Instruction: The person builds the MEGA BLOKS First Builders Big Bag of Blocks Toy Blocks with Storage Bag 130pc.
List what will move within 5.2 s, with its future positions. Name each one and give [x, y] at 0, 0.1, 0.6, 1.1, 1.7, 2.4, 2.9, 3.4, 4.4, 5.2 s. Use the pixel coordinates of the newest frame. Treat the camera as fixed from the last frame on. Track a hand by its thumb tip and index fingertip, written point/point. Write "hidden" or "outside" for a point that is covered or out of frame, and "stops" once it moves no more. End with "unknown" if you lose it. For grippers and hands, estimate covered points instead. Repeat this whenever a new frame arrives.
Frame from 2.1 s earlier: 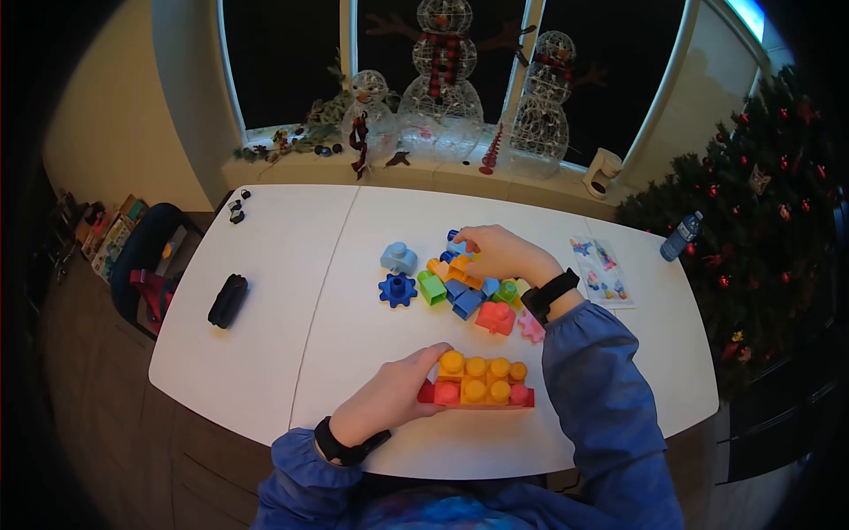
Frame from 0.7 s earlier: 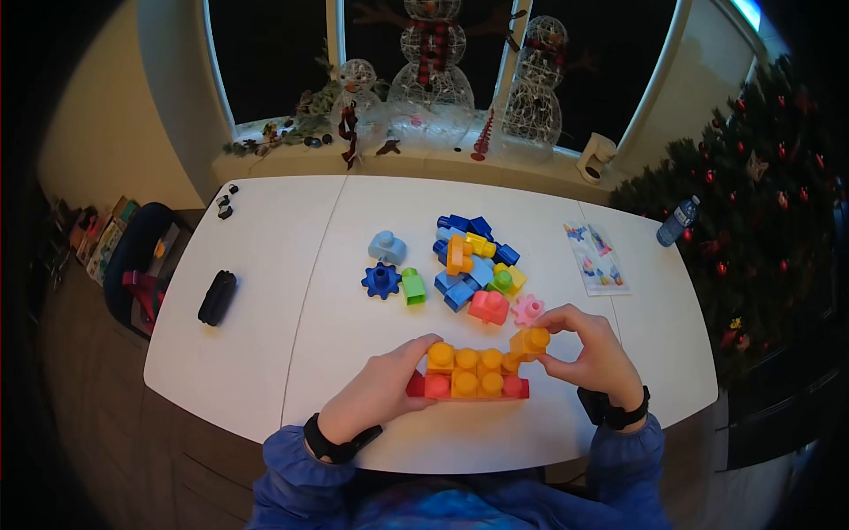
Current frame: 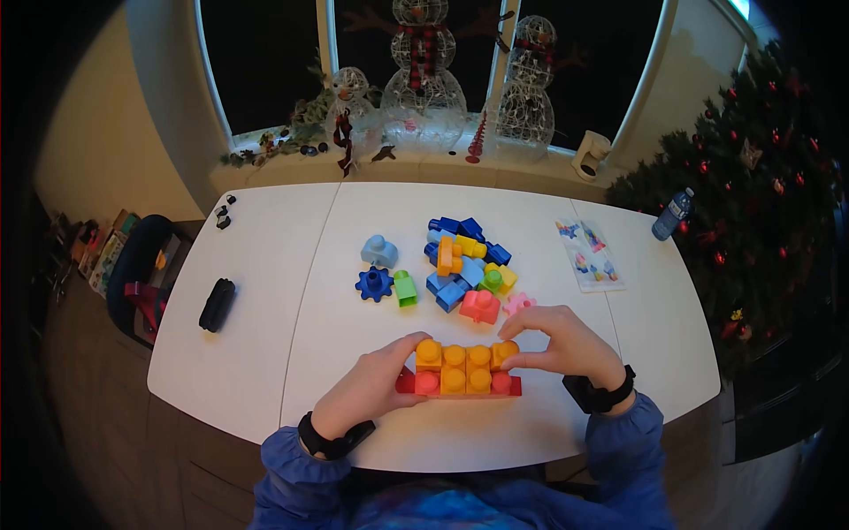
orange single-stud block: [504, 355] [506, 353] [506, 353] [506, 353] [506, 353] [506, 353] [508, 352] [506, 340] stops
orange two-stud block: [448, 256] [448, 256] [448, 254] [477, 288] [473, 344] [468, 352] [468, 353] [470, 340] stops
light blue block with axle peg: [379, 252] [379, 252] [379, 252] [379, 252] [379, 252] [379, 252] [379, 252] [379, 252] [407, 309] [450, 360]
left hand: [430, 399]/[427, 338] [431, 399]/[428, 340] [428, 398]/[427, 342] [436, 365]/[425, 292] [454, 360]/[455, 327] [450, 363]/[445, 342] [433, 399]/[435, 332] [426, 369]/[433, 314] [394, 318]/[400, 284] [437, 371]/[444, 349]
right hand: [509, 361]/[506, 337] [497, 326]/[496, 300] [445, 275]/[440, 231] [470, 306]/[470, 264] [489, 359]/[490, 328] [484, 358]/[481, 339] [507, 367]/[506, 335] [507, 353]/[507, 323] stops

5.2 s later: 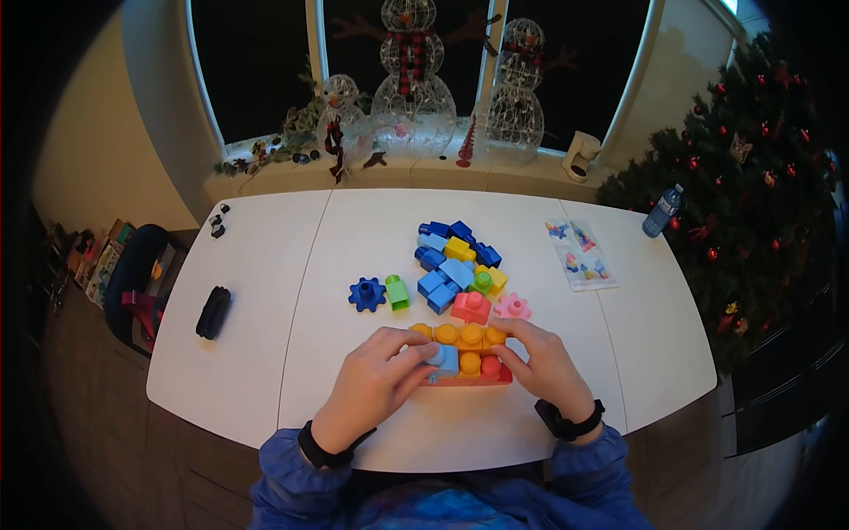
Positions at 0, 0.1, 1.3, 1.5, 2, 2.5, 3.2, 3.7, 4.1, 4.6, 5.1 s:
coral block with axle peg: [471, 307] [471, 307] [482, 357] stops
yellow block: [459, 249] [459, 249] [459, 249] [459, 249] [459, 249] [459, 249] [466, 232] [416, 308] [421, 327] stops
left hand: [428, 371]/[434, 349] [427, 370]/[434, 349] [430, 369]/[434, 355] [431, 369]/[435, 356] [429, 367]/[435, 349] [446, 248]/[451, 236] [456, 244]/[463, 225] [404, 328]/[415, 286] [409, 347]/[422, 311] [432, 366]/[420, 311] [434, 368]/[418, 312]
right hand: [495, 349]/[493, 323] [499, 331]/[495, 307] [498, 367]/[501, 346] [489, 364]/[494, 350] [489, 366]/[493, 350] [491, 368]/[495, 354] [487, 371]/[494, 352] [487, 369]/[495, 352] [488, 366]/[496, 352] [495, 283]/[505, 272] [483, 257]/[488, 239]

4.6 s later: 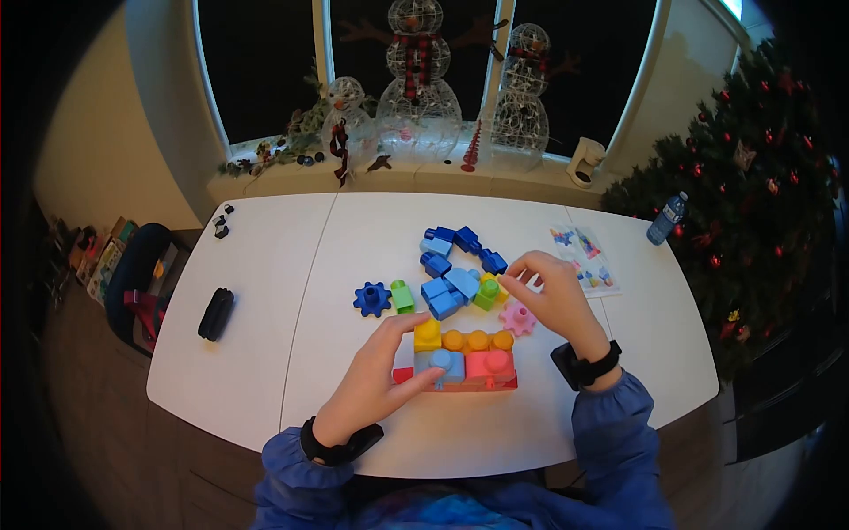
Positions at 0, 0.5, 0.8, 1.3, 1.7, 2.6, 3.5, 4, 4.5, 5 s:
dark blue block: [492, 262] [489, 257] [483, 269] [456, 331] stops
dark blue block: [467, 240] [467, 240] [467, 240] [467, 240] [467, 240] [464, 240] [482, 334] stops
yellow block: [500, 289] [500, 289] [500, 289] [500, 289] [500, 289] [500, 289] [500, 289] [500, 289] [499, 282] [516, 320]
right hand: [502, 291]/[512, 279] [488, 264]/[494, 245] [490, 283]/[488, 244] [470, 342]/[457, 312] [464, 345]/[454, 322] [467, 246]/[472, 227] [487, 349]/[484, 324] [513, 299]/[503, 282] [506, 294]/[496, 271] [525, 336]/[525, 296]

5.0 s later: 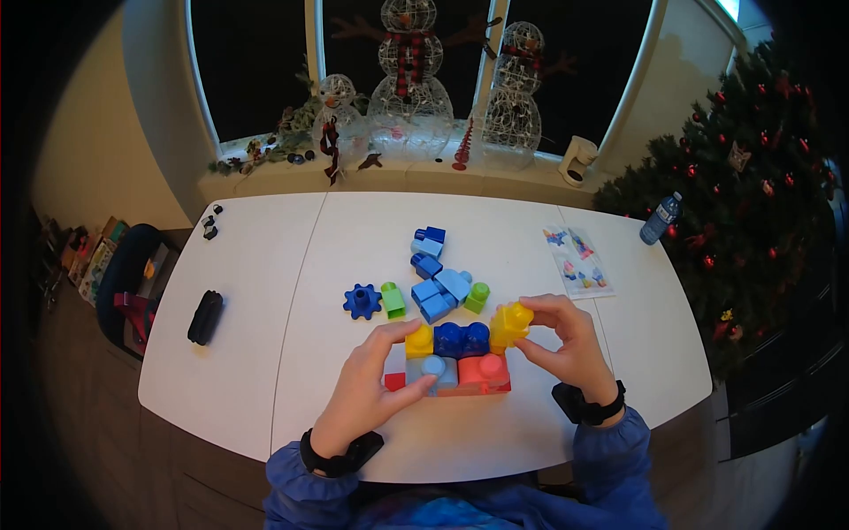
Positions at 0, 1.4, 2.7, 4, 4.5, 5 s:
yellow block: [509, 325] [503, 338] hidden [495, 337] stops
lime green block: [393, 299] [397, 300] [421, 331] [410, 331] stops
dark blue block: [426, 265] [426, 265] [426, 265] [421, 262] [434, 269] [441, 330]
left hand: [430, 381]/[414, 323] [405, 309]/[388, 282] [429, 351]/[420, 314] [409, 356]/[402, 317] stops
right hand: [518, 341]/[519, 301] [501, 353]/[510, 327] unknown

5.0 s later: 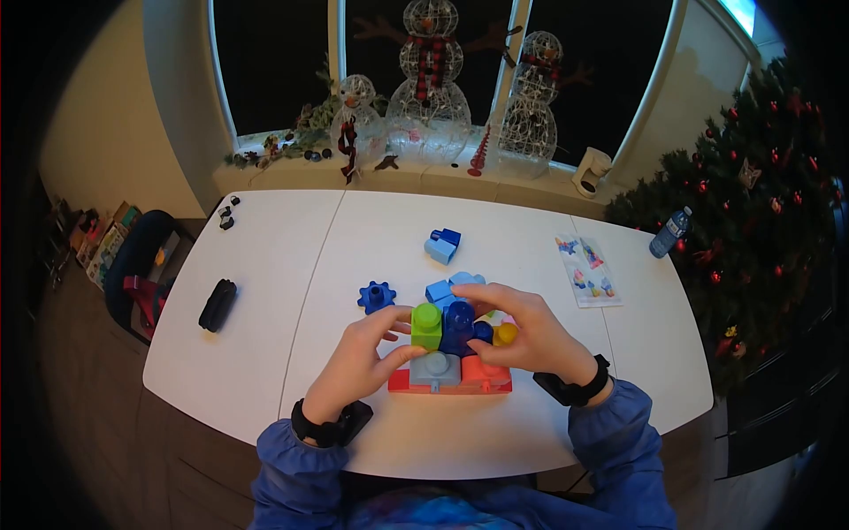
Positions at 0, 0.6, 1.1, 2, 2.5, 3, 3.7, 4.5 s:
dark blue block: [447, 237] [447, 237] [442, 239] [490, 326] stops
lime green block: [490, 299] [490, 299] [490, 299] [490, 299] [490, 299] [494, 294] [516, 328] [517, 328]
right hand: [474, 346]/[454, 290] [476, 260]/[468, 235] [452, 243]/[433, 238] [500, 341]/[493, 305] [504, 323]/[497, 289] [491, 306]/[491, 288] [509, 343]/[510, 304] [517, 327]/[507, 299]

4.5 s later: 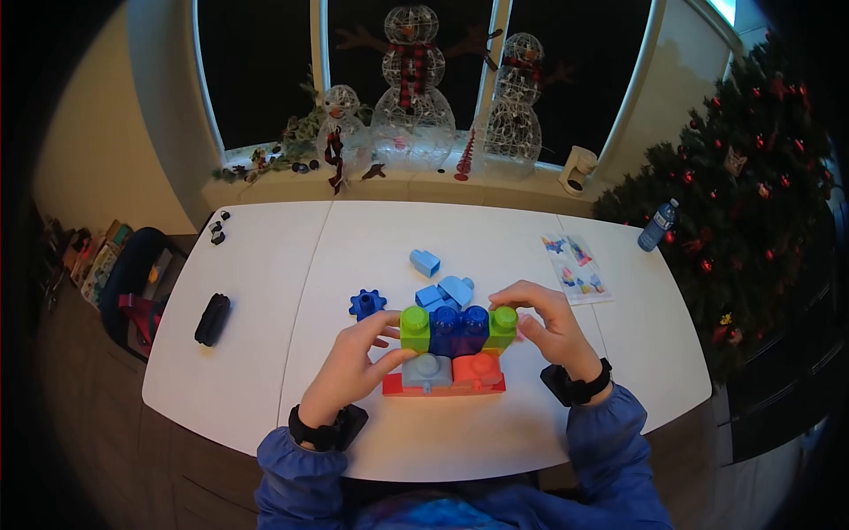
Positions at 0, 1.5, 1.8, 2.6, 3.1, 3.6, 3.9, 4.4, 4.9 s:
light blue block: hidden hidden hidden hidden hidden [438, 299] [445, 278] [495, 286] [480, 308]
right hand: [504, 327]/[493, 299] [451, 308]/[430, 291] [447, 310]/[433, 296] [442, 329]/[434, 293] [454, 277]/[437, 248] [442, 333]/[426, 312] [446, 290]/[434, 267] [498, 308]/[489, 243] [474, 333]/[463, 287]

